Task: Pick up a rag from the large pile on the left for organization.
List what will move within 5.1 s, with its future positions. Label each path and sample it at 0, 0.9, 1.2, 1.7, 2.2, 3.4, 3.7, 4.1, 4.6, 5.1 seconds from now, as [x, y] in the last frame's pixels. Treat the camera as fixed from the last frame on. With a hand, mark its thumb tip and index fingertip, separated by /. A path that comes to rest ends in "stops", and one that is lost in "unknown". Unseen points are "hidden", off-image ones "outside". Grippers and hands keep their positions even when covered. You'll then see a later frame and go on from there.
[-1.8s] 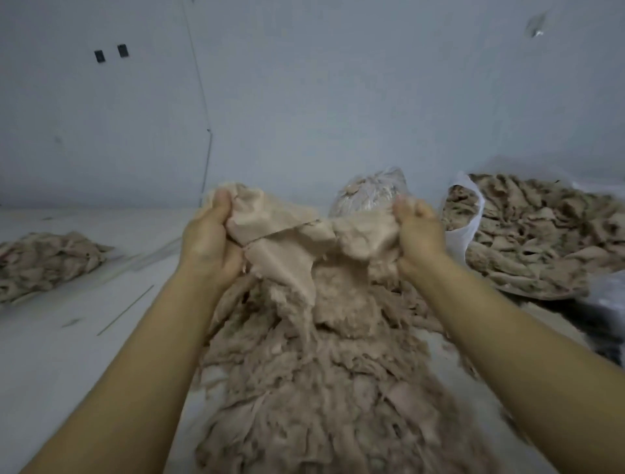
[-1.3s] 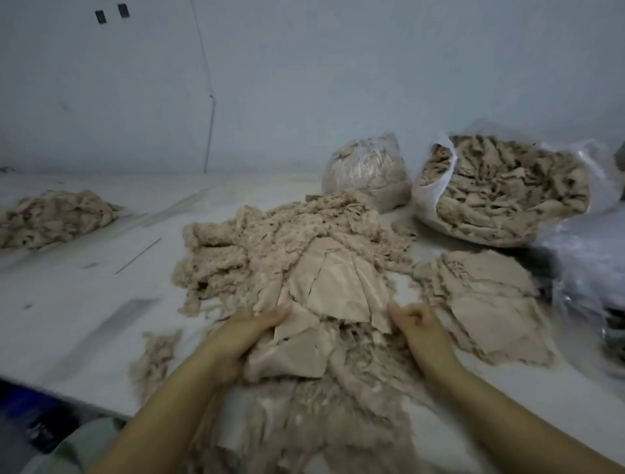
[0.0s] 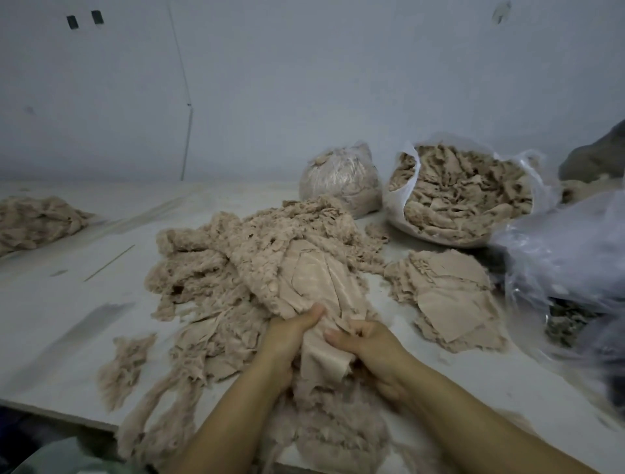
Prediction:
large pre-cut beige fabric sheet: [288, 283] [297, 275] [297, 275] [297, 275] [297, 275] [281, 267] [290, 267] [290, 267] [290, 267] [287, 271]
beige rag piece: [325, 357] [380, 332] [393, 327] [389, 324] [431, 297] [465, 297] [465, 297] [465, 297] hidden hidden
beige rag piece: [347, 290] [347, 290] [347, 290] [347, 290] [347, 290] [382, 309] [397, 308] [395, 304] [446, 307] [461, 307]
left hand: [323, 308]/[325, 315] [343, 290]/[314, 280] [400, 303]/[398, 314] [384, 303]/[396, 309] [379, 302]/[381, 320] [338, 284]/[345, 282] [395, 293]/[391, 293] [394, 297]/[381, 281] [331, 275]/[335, 272] [264, 262]/[255, 241]
right hand: [320, 332]/[324, 341] [387, 295]/[380, 305] [400, 296]/[398, 304] [452, 273]/[433, 291] [436, 264]/[438, 274] [388, 294]/[394, 287] [395, 302]/[398, 276] [407, 289]/[406, 294] [464, 286]/[450, 279] [302, 272]/[311, 284]

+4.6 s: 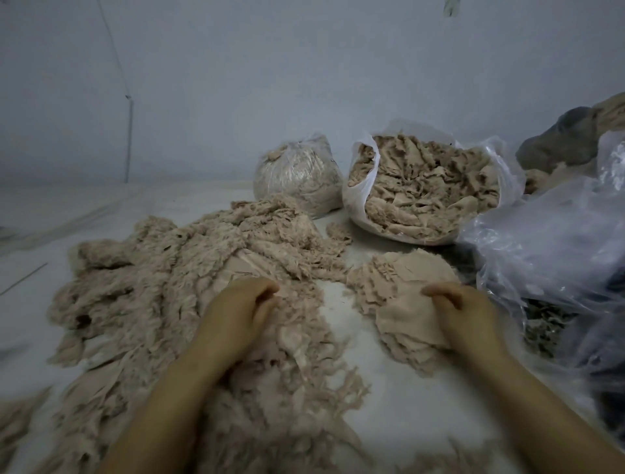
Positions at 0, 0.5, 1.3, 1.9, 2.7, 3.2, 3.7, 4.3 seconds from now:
large pre-cut beige fabric sheet: [210, 288] [212, 297] [204, 326] [197, 319] [192, 316] [192, 316] [192, 316] [177, 328]
beige rag piece: [415, 318] [431, 315] [431, 315] [431, 315] [431, 315] [431, 315] hidden hidden
beige rag piece: hidden hidden [309, 332] [343, 332] [349, 325] [339, 320] [408, 313] [417, 310]
left hand: [278, 293]/[283, 289] [194, 281]/[182, 255] [162, 296]/[176, 273] [337, 284]/[340, 306] [346, 333]/[326, 294] [314, 313]/[321, 303] [260, 309]/[268, 309] [164, 317]/[162, 322]
right hand: [434, 293]/[418, 286] [243, 291]/[254, 305] [301, 304]/[303, 319] [348, 295]/[342, 306] [373, 291]/[356, 309] [375, 301]/[364, 318] [435, 279]/[431, 273] [230, 367]/[244, 367]

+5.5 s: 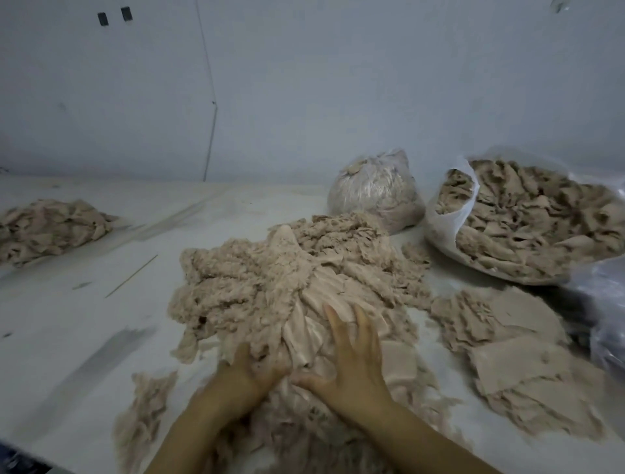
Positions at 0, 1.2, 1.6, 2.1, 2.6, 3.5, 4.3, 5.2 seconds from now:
large pre-cut beige fabric sheet: [308, 327] [326, 313] [319, 340] [322, 353] [314, 352] [303, 358] [290, 340] [314, 346]
beige rag piece: hidden hidden [461, 424] [461, 424] [461, 424] [453, 440] [470, 407] [529, 422]
left hand: [288, 357]/[241, 338] [258, 316]/[265, 308] [282, 449]/[287, 421] [382, 409]/[383, 390] [402, 435]/[396, 414] [388, 379]/[394, 362] [399, 384]/[392, 352] [464, 370]/[460, 396]
right hand: [289, 375]/[327, 304] [390, 291]/[387, 282] [373, 472]/[363, 429] outside outside [456, 451]/[418, 460] [452, 363]/[476, 380] [475, 348]/[487, 381]

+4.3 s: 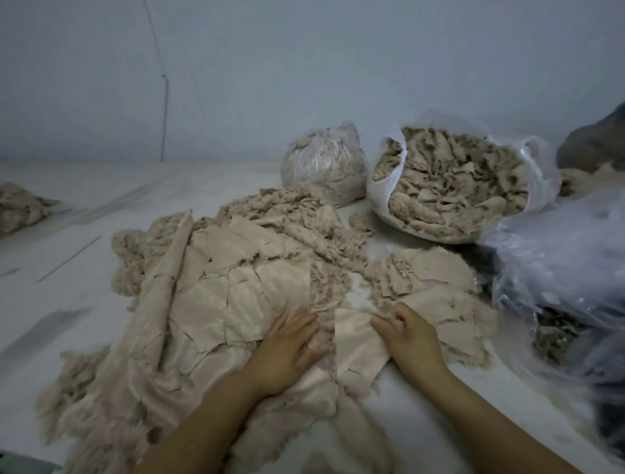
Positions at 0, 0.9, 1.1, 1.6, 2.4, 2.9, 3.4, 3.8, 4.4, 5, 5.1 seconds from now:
large pre-cut beige fabric sheet: [220, 308] [233, 309] [232, 310] [232, 310] [223, 316] [216, 312] [213, 316] [214, 317] [216, 310] [226, 301] [226, 301]
beige rag piece: [359, 347] [399, 352] [409, 328] [442, 298] [448, 303] [448, 303] [448, 303] [448, 303] [448, 303] hidden hidden
beige rag piece: hidden [285, 363] [285, 363] [295, 368] [310, 376] [328, 356] [347, 361] [330, 368] [376, 301] [421, 284] [425, 291]
left hand: [324, 340]/[323, 314] [377, 321]/[372, 344] [385, 344]/[382, 365] [331, 346]/[337, 349] [300, 320]/[311, 314] [286, 301]/[296, 314] [345, 330]/[341, 349] [339, 325]/[348, 338] [342, 356]/[337, 371] [345, 305]/[350, 295] [313, 305]/[318, 303]
right hand: [373, 317]/[391, 330] [389, 301]/[397, 329] [412, 290]/[407, 304] [445, 276]/[444, 266] [307, 345]/[323, 345] [325, 308]/[321, 318] [353, 292]/[364, 318] [323, 329]/[324, 324] [393, 266]/[383, 263] [441, 259]/[453, 266] [451, 270]/[474, 264]

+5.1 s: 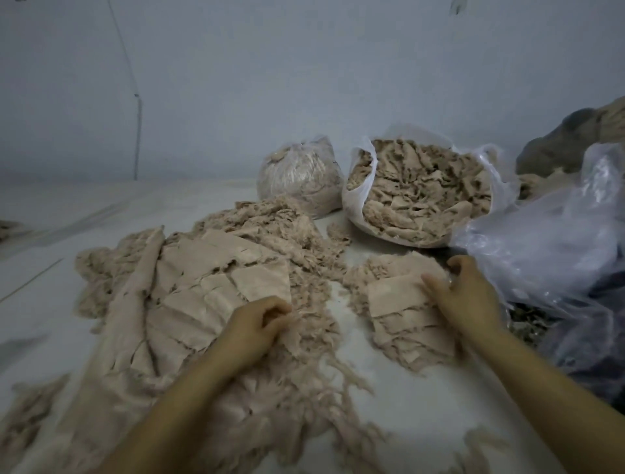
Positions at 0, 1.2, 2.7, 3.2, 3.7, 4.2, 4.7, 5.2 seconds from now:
large pre-cut beige fabric sheet: [195, 313] [181, 324] [196, 314] [196, 314] [196, 314] [196, 314] [196, 314] [202, 317]
beige rag piece: hidden [260, 361] [324, 326] [308, 352] [311, 352] [314, 348] [386, 292] [399, 296]
beige rag piece: hidden [253, 390] [253, 390] [253, 390] [253, 390] [253, 390] [253, 390] [275, 381]
left hand: [289, 314]/[293, 312] [264, 307]/[256, 332] [320, 298]/[327, 310] [335, 335]/[328, 344] [326, 334]/[319, 341] [328, 306]/[335, 319] [282, 307]/[287, 327] [247, 363]/[257, 343]
right hand: [423, 271]/[445, 265] [306, 325]/[320, 325] [350, 292]/[341, 313] [342, 298]/[346, 327] [339, 303]/[339, 320] [331, 298]/[316, 311] [387, 262]/[407, 244] [329, 416]/[345, 414]

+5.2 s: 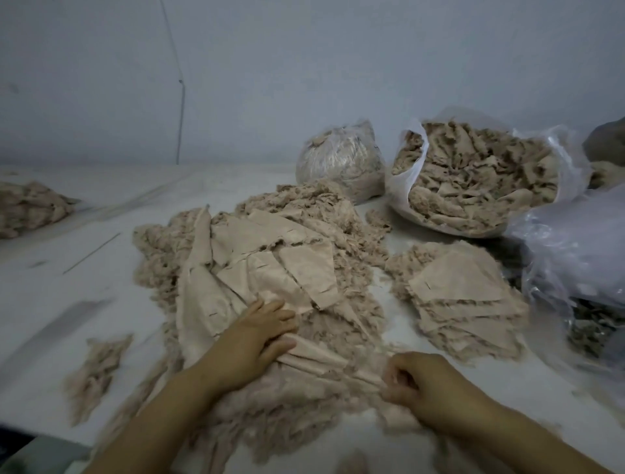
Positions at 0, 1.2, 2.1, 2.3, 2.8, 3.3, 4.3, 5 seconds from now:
large pre-cut beige fabric sheet: [259, 288] [259, 269] [254, 273] [254, 273] [262, 268] [263, 266] [271, 263] [263, 260]
beige rag piece: [317, 357] [391, 313] [395, 304] [410, 291] [454, 271] stops
beige rag piece: hidden hidden hidden hidden hidden [284, 302] [357, 302] [369, 296]
left hand: [296, 335]/[304, 318] [321, 307]/[314, 321] [352, 301]/[357, 297] [325, 296]/[332, 288] [259, 332]/[261, 330] [263, 256]/[267, 269] [310, 285]/[311, 302] [347, 288]/[348, 300]
right hand: [376, 393]/[394, 392] [405, 303]/[400, 297] [423, 274]/[420, 273] [438, 262]/[437, 257] [329, 358]/[332, 361] [295, 305]/[301, 319] [368, 273]/[360, 279] [385, 277]/[383, 279]

